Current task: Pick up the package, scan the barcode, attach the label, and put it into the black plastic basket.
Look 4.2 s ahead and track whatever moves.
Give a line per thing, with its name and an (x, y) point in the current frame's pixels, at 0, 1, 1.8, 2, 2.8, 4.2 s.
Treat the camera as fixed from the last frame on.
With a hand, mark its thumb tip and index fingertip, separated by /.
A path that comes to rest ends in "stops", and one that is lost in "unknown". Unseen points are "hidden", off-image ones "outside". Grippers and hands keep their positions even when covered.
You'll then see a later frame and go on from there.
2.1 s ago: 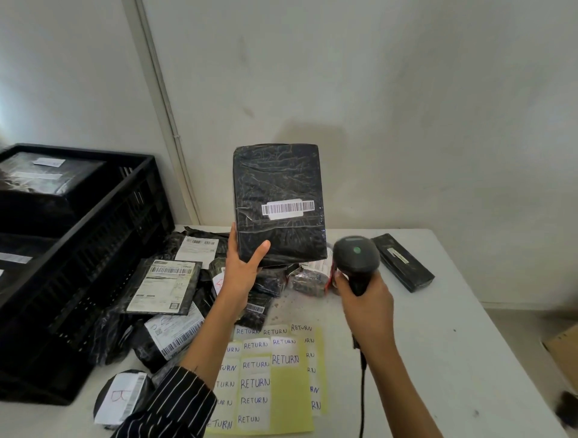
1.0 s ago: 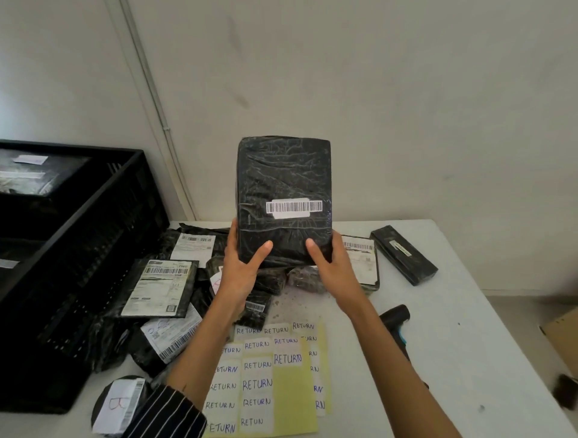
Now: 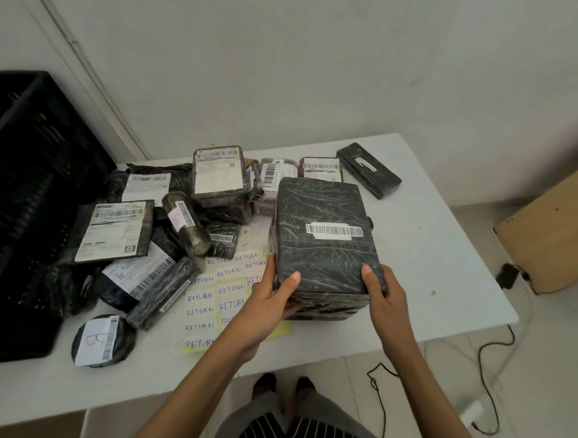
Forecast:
large black wrapped box: (327, 240) (347, 221) stops
white RETURN sticker: (256, 281) (256, 281) (253, 275) (252, 274) (257, 260) (336, 233)
left hand: (298, 271)/(272, 244) (244, 300)/(231, 278) (245, 307)/(236, 274) (245, 308)/(237, 274) (244, 309)/(236, 274) (326, 230)/(335, 226)
right hand: (366, 266)/(359, 261) (290, 288)/(287, 286) (254, 276)/(255, 279) (262, 271)/(259, 275) (271, 258)/(267, 262) (352, 232)/(352, 235)

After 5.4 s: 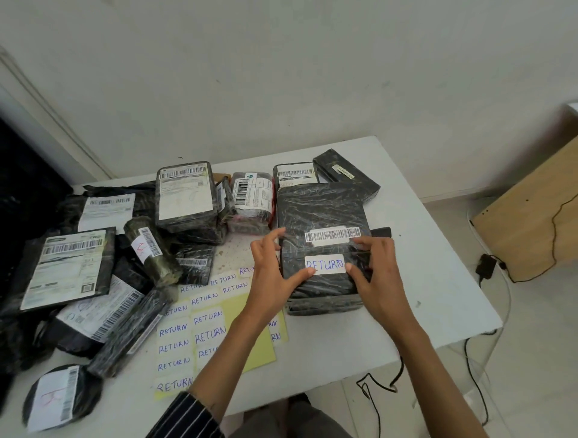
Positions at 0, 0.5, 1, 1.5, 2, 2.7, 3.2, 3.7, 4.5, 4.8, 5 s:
large black wrapped box: (324, 241) (329, 244) (263, 180) outside outside outside outside outside stops
white RETURN sticker: (324, 265) (327, 266) (260, 223) outside outside outside outside outside stops
left hand: (314, 267)/(287, 229) (310, 260)/(283, 233) (210, 236)/(148, 173) unknown
right hand: (346, 265)/(354, 239) (355, 264)/(362, 247) (323, 236)/(330, 179) outside outside outside outside outside (97, 257)/(121, 262) (95, 253)/(110, 255) (89, 249)/(103, 245)

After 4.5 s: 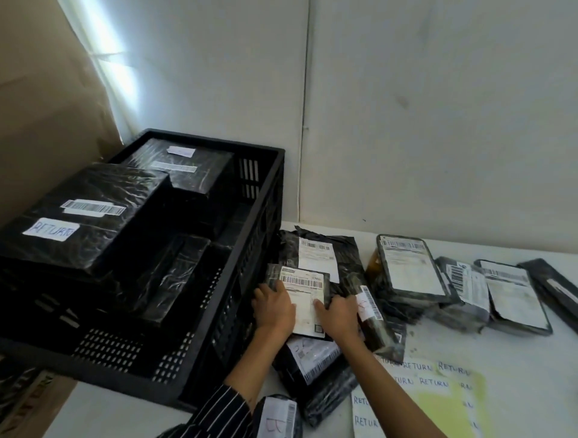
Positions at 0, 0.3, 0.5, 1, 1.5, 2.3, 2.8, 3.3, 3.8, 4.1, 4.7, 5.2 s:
flat black package with shipping label: (300, 301) (302, 303) (307, 302) (445, 341) (568, 413) (512, 363) (509, 364) (510, 371) (536, 406) (533, 411) stops
left hand: (292, 301)/(274, 282) (283, 296)/(265, 279) (289, 297)/(273, 283) (407, 318)/(403, 307) (518, 381)/(516, 381) (479, 346)/(466, 337) (473, 347)/(467, 341) (477, 353)/(471, 350) (501, 386)/(492, 384) (489, 394)/(487, 392) (436, 417)/(396, 371) (435, 418)/(394, 376)
right hand: (315, 297)/(328, 308) (324, 297)/(333, 302) (329, 293)/(337, 294) (483, 343)/(475, 339) outside outside outside outside outside outside (421, 398)/(424, 388) (425, 394)/(428, 395)

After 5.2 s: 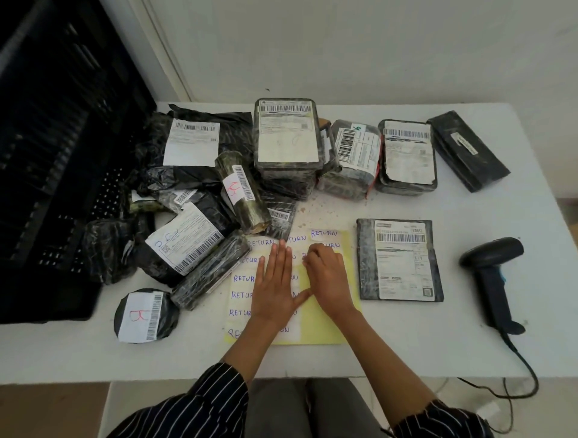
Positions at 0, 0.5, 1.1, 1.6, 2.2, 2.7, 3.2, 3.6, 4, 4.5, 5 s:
white RETURN sticker: hidden hidden hidden hidden (265, 257) (257, 250) (365, 270) (394, 274) (406, 264) (409, 254) (405, 254)
left hand: (311, 281)/(283, 251) (309, 283)/(279, 254) (298, 267)/(292, 255) (291, 258)/(292, 259) (257, 250)/(261, 252) (259, 244)/(262, 245) (360, 284)/(356, 274) (391, 265)/(388, 263) (387, 257)/(391, 257) (387, 251)/(386, 246) (383, 248)/(379, 238)
right hand: (308, 262)/(309, 263) (302, 261)/(301, 263) (306, 266)/(305, 257) (295, 281)/(295, 259) (299, 287)/(299, 269) (302, 279)/(299, 260) (360, 268)/(357, 277) (383, 276)/(383, 284) (411, 266)/(412, 270) (412, 260)/(417, 252) (417, 249)/(431, 249)

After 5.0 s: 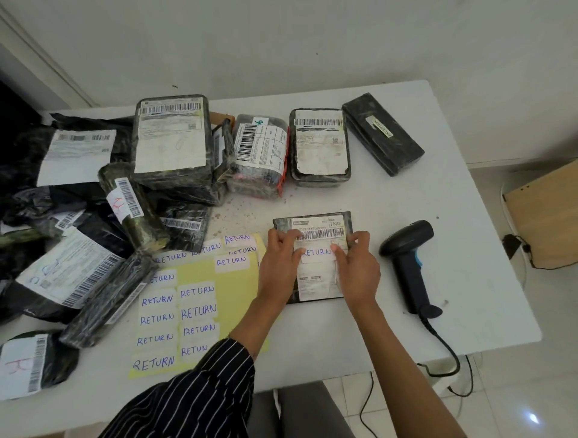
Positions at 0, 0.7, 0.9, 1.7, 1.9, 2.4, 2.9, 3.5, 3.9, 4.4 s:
flat black package with shipping label: (316, 256) (315, 257) (319, 260) (137, 201) outside outside outside outside outside outside
white RETURN sticker: (316, 252) (316, 252) (318, 253) (121, 190) outside outside outside outside stops
black poly mailer bag with white label: (77, 158) (77, 158) (77, 158) (77, 158) (77, 158) (77, 158) (77, 158) (77, 158) (77, 158) (54, 160)
left hand: (301, 247)/(298, 236) (312, 282)/(287, 254) (302, 264)/(272, 241) (46, 222)/outside outside unknown
right hand: (336, 243)/(349, 242) (322, 268)/(354, 250) (336, 261)/(361, 251) (190, 198)/(208, 164) outside outside outside outside outside (83, 160)/(77, 161)

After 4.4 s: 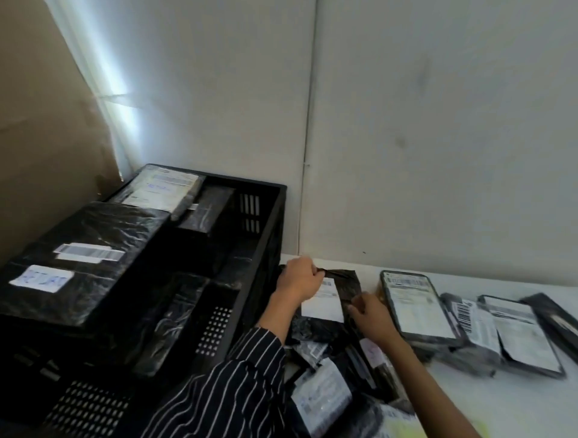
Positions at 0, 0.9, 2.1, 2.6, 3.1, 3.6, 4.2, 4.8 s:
black poly mailer bag with white label: (323, 301) (322, 290) (363, 275) (459, 343) outside outside outside outside
left hand: (320, 270)/(314, 274) (308, 297)/(285, 270) (318, 232)/(326, 243) (424, 321)/(394, 306) (509, 402)/(494, 381) (514, 416)/(497, 398) (519, 425)/(501, 406) outside/(531, 436)
right hand: (351, 308)/(353, 309) (344, 297)/(353, 303) (399, 277)/(394, 278) (526, 339)/(514, 325) outside outside outside outside

